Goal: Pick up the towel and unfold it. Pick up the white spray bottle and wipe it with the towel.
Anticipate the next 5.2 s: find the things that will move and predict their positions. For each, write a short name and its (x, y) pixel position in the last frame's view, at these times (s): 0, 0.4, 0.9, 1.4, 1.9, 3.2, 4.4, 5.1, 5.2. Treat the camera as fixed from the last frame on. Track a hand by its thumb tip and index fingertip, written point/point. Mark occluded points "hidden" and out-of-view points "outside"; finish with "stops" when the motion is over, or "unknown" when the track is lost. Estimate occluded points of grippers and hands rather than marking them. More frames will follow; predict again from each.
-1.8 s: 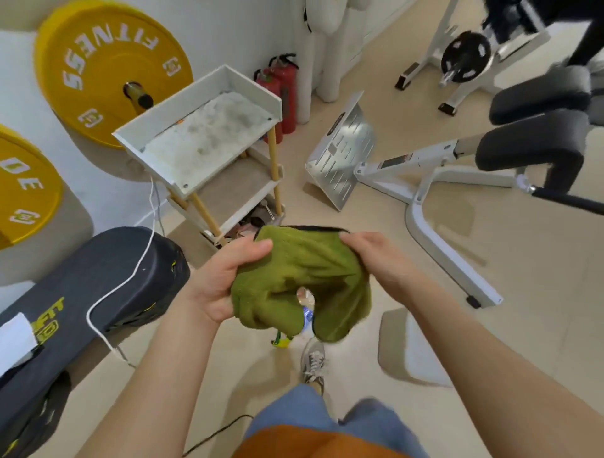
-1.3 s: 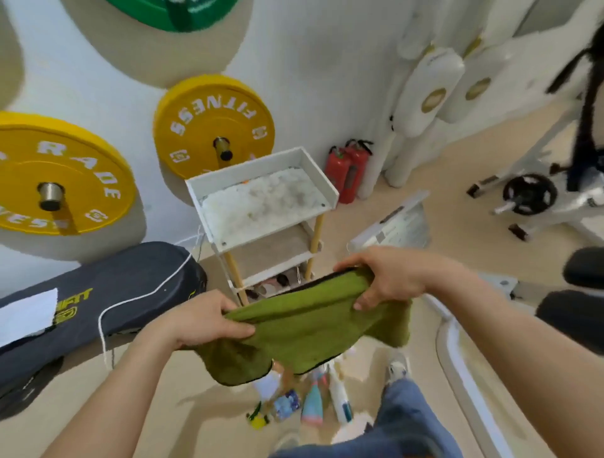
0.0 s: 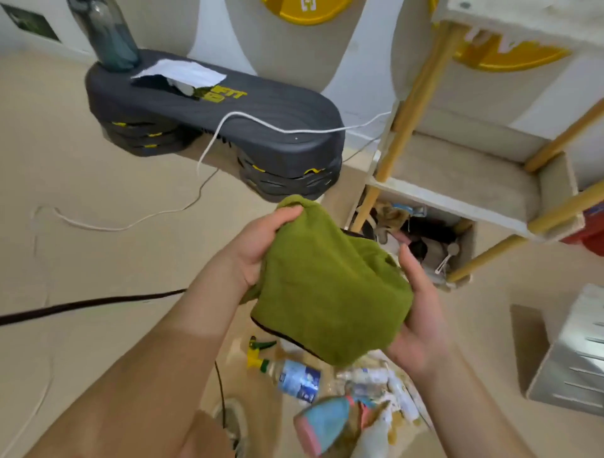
grey and green towel: (328, 285) (347, 304) outside outside outside outside outside outside outside
white spray bottle with teal label: (375, 436) (375, 436) (375, 436) (375, 436) (375, 436) (373, 457) (408, 408) (479, 373) (513, 378)
left hand: (299, 216)/(317, 231) (323, 240)/(332, 236) (422, 451)/(476, 411) outside (456, 425)/(470, 438) outside/(367, 449) outside/(414, 448) (443, 387)/(428, 339) (451, 411)/(446, 399)
right hand: (393, 246)/(348, 245) (387, 300)/(378, 292) (468, 454)/(471, 447) outside/(521, 445) (534, 453)/(542, 443) outside (444, 406)/(474, 375) (556, 448)/(484, 368) outside/(500, 360)

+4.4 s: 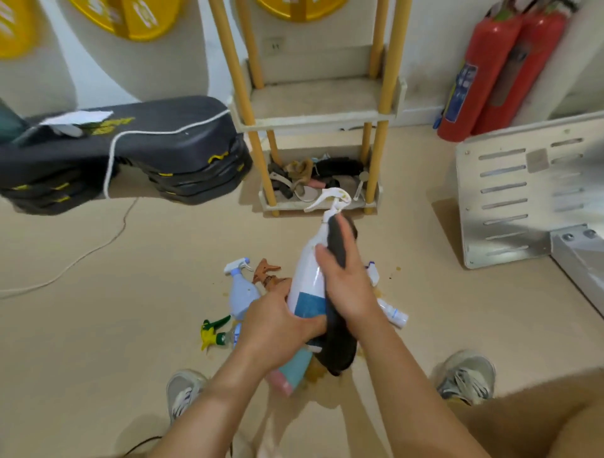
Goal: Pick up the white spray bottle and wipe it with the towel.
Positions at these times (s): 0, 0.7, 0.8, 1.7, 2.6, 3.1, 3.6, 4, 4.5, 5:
grey and green towel: (338, 330) (340, 248) (324, 250) (258, 177) (205, 182) (235, 220) (227, 195) (228, 228) (243, 228) (247, 216)
white spray bottle with teal label: (312, 279) (260, 167) (256, 127) (275, 192) (163, 176) (171, 166) (182, 165) (161, 176) (174, 162) (215, 138)
left hand: (327, 316)/(311, 296) (241, 181)/(249, 172) (253, 196)/(283, 215) (232, 151)/(251, 149) (151, 130)/(150, 145) (157, 123)/(167, 143) (201, 141)/(200, 130) (174, 131)/(185, 140) (182, 148)/(197, 168) (172, 193)/(185, 190)
right hand: (317, 245)/(334, 211) (278, 144)/(272, 155) (275, 104)/(267, 135) (257, 205)/(280, 152) (211, 250)/(209, 166) (203, 232)/(231, 143) (219, 221)/(227, 131) (205, 249)/(199, 140) (220, 239)/(224, 123) (270, 218)/(279, 112)

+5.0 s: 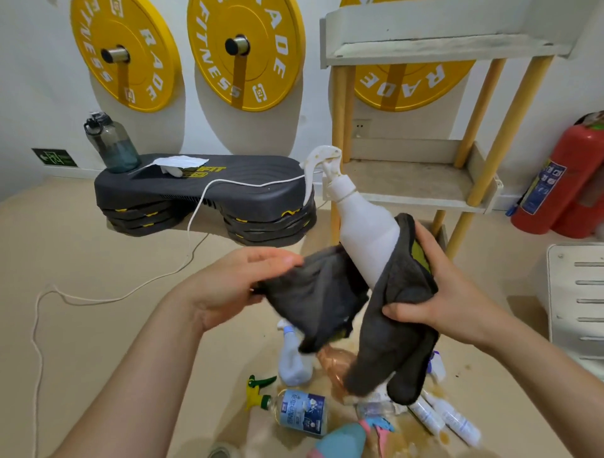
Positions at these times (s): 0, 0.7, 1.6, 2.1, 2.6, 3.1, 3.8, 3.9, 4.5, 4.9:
grey and green towel: (363, 307) (368, 305) (344, 329) (334, 308) (292, 256) (270, 313) (273, 303) (270, 292) (279, 314) (313, 270)
white spray bottle with teal label: (371, 244) (365, 240) (330, 274) (359, 298) (384, 275) (356, 294) (349, 299) (345, 293) (339, 307) (375, 305)
left hand: (303, 274)/(307, 269) (320, 266)/(327, 235) (324, 218)/(326, 221) (328, 217)/(332, 224) (220, 172)/(278, 164) (306, 200)/(279, 236) (274, 183)/(268, 230) (241, 173)/(261, 205) (274, 181)/(289, 209) (290, 236)/(308, 204)
right hand: (383, 312)/(404, 212) (362, 314)/(375, 240) (331, 355)/(329, 280) (346, 292)/(347, 228) (356, 303)/(360, 221) (349, 350)/(339, 260) (340, 353)/(332, 263) (339, 348)/(334, 258) (313, 336)/(325, 259) (368, 312)/(335, 271)

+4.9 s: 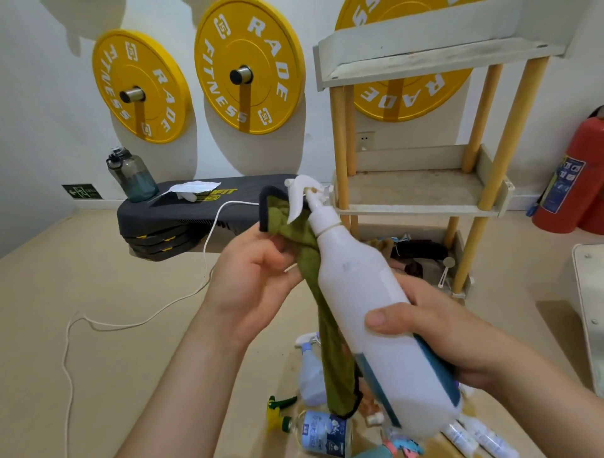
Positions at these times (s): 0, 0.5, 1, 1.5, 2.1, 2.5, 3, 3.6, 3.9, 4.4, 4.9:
grey and green towel: (316, 288) (265, 358) (281, 302) (298, 377) (297, 323) (333, 340) (283, 317) (276, 279) (286, 277) (289, 316) (281, 351)
white spray bottle with teal label: (377, 321) (366, 342) (363, 347) (356, 359) (378, 299) (403, 255) (361, 344) (341, 358) (346, 360) (351, 363) (352, 364)
left hand: (292, 257)/(306, 225) (275, 266)/(285, 240) (277, 279)/(278, 211) (275, 198)/(311, 252) (286, 226)/(290, 231) (328, 341)/(323, 338) (295, 248)/(304, 223) (254, 215)/(294, 230) (274, 208)/(303, 227) (278, 231)/(297, 239) (271, 221)/(268, 264)
right hand: (368, 329)/(338, 288) (377, 355)/(330, 311) (366, 360)/(319, 327) (402, 409)/(331, 368) (379, 301)/(340, 296) (393, 252)/(381, 243) (349, 376)/(326, 311) (336, 366)/(286, 364) (337, 324)/(297, 326) (330, 329)/(322, 315) (327, 360)/(319, 313)

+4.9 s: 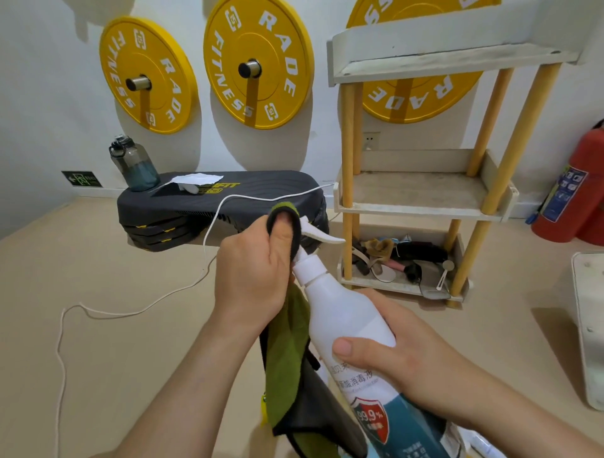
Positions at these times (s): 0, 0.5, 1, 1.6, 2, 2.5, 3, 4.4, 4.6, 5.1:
grey and green towel: (288, 340) (293, 312) (296, 371) (314, 364) (303, 286) (345, 388) (325, 254) (310, 315) (296, 296) (317, 307)
white spray bottle with teal label: (361, 354) (366, 338) (385, 345) (389, 335) (373, 321) (358, 320) (362, 337) (389, 323) (378, 322) (379, 329)
left hand: (283, 210)/(278, 253) (272, 222)/(320, 221) (325, 280)/(334, 300) (316, 252)/(309, 275) (277, 200)/(296, 187) (352, 264)/(360, 257) (353, 260)/(363, 251) (312, 213)/(294, 197) (279, 193)/(280, 188) (315, 235)/(306, 213)
right hand: (337, 348)/(327, 304) (340, 363)/(331, 301) (378, 390)/(370, 333) (369, 364)/(361, 316) (329, 309)/(343, 272) (322, 330)/(352, 286) (321, 339)/(329, 313) (369, 332)/(352, 294) (355, 337)/(343, 290) (364, 327)/(342, 302)

